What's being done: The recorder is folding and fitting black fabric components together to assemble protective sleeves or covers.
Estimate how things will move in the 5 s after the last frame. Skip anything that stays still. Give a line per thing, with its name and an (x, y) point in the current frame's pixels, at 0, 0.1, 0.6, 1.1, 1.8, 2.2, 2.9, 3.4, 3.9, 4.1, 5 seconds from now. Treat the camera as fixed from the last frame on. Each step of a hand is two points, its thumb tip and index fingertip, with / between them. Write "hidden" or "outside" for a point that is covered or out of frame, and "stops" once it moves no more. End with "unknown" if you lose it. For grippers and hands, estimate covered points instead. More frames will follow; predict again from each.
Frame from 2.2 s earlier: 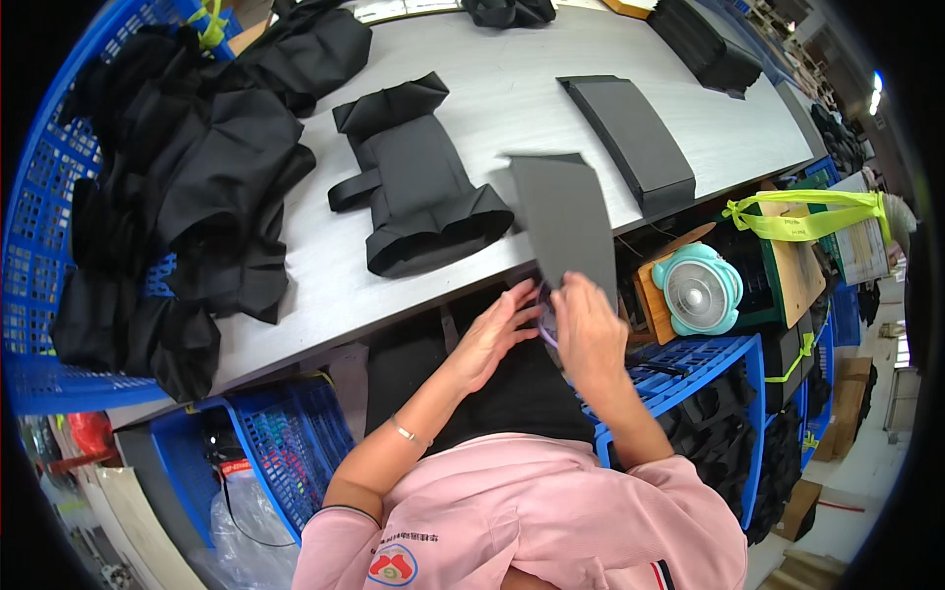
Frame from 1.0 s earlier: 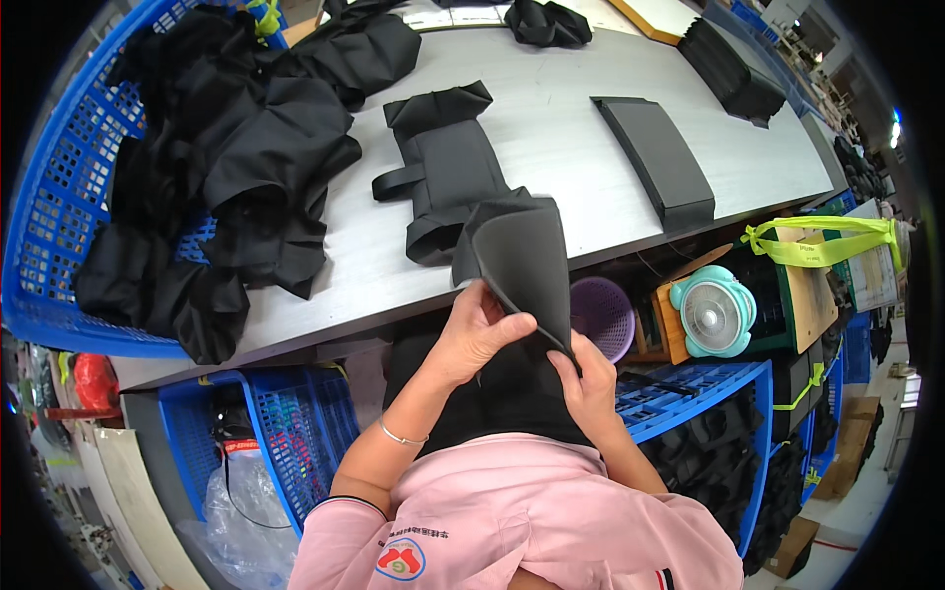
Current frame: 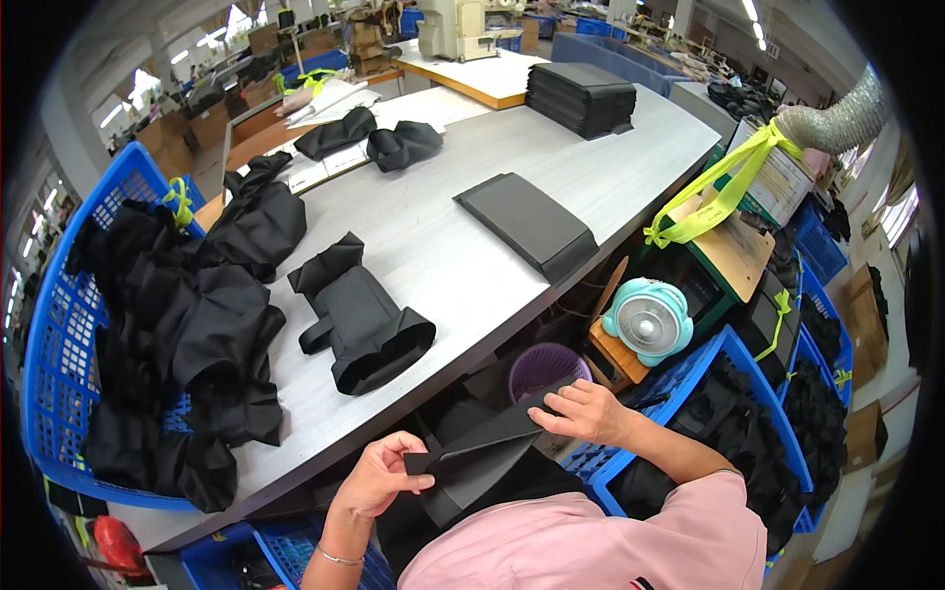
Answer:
stiff black insert panel: (484, 448) (479, 443) (446, 387) (439, 367) hidden hidden hidden hidden hidden hidden hidden
black fabric sleeve with strap loop: (359, 314) (359, 314) (359, 314) (350, 302) (399, 317) (406, 320) (397, 322) (393, 328) (404, 326) (401, 337) (403, 409)
left hand: (431, 483)/(419, 456) (432, 479)/(417, 460) (362, 387)/(353, 379) (361, 385)/(351, 337) (448, 417)/(458, 375) (433, 402)/(387, 362) (426, 400)/(401, 356) (384, 411)/(375, 385) (436, 410)/(441, 403) (440, 412)/(443, 403) (401, 434)/(398, 422)
right hand: (553, 416)/(535, 413) (556, 416)/(538, 412) (529, 400)/(518, 386) (481, 385)/(465, 355) (440, 361)/(436, 355) (450, 329)/(432, 320) (436, 344)/(414, 343) (419, 373)/(409, 361) (411, 397)/(389, 379) (409, 404)/(404, 391) (470, 456)/(465, 448)

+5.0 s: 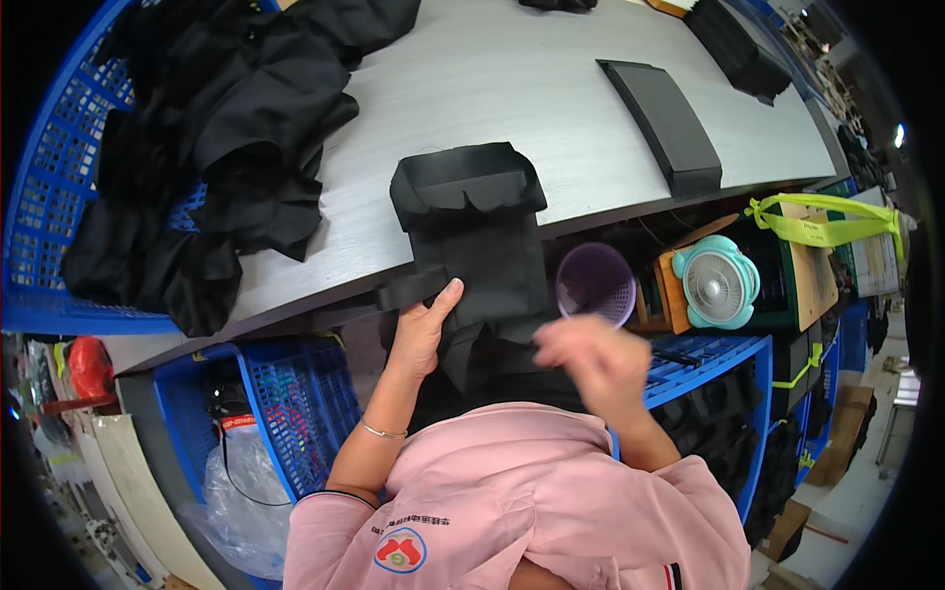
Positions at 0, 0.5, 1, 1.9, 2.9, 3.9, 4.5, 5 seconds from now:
black fabric sleeve with strap loop: (475, 258) (477, 315) (572, 312) hidden hidden hidden hidden hidden
soft black fabric sleeve: hidden hidden hidden hidden (509, 178) (542, 243) (536, 259) (556, 272)
left hand: (461, 287)/(458, 271) (455, 302)/(469, 285) (538, 327)/(535, 281) (511, 304)/(514, 288) (457, 212)/(466, 197) (586, 357)/(599, 340) (600, 382)/(610, 367) (517, 269)/(494, 211)
right hand: (547, 347)/(543, 335) (518, 338)/(517, 332) (608, 323)/(616, 316) (625, 398)/(639, 391) (448, 256)/(452, 253) (479, 284)/(471, 271) (542, 325)/(537, 305) (518, 263)/(512, 224)

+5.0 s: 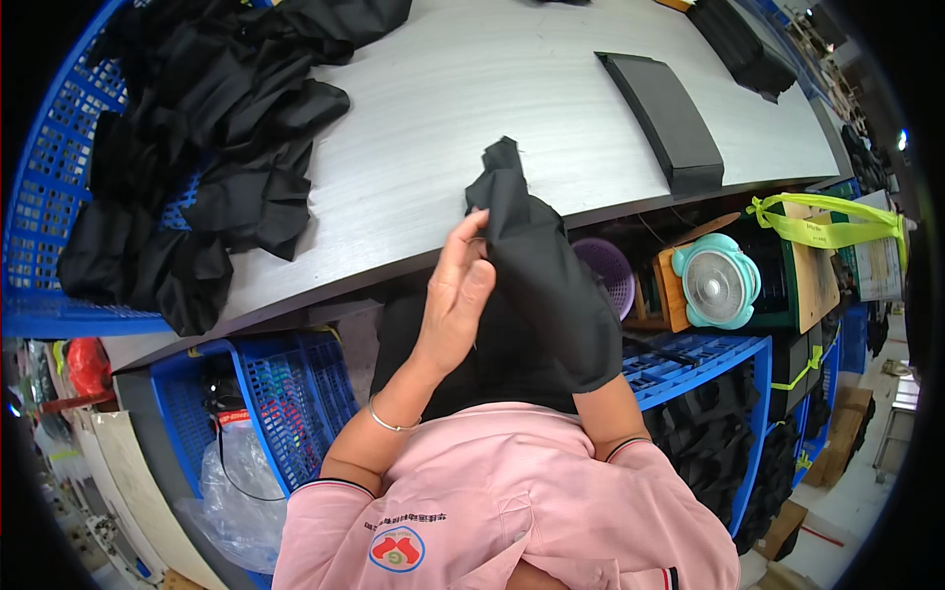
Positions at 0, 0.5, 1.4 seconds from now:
soft black fabric sleeve: (543, 273) (569, 221) (407, 235)
left hand: (501, 270)/(480, 209) (545, 344)/(538, 308) (335, 151)/(349, 151)
right hand: (504, 263)/(497, 223) (512, 195)/(505, 163) (503, 331)/(487, 302)

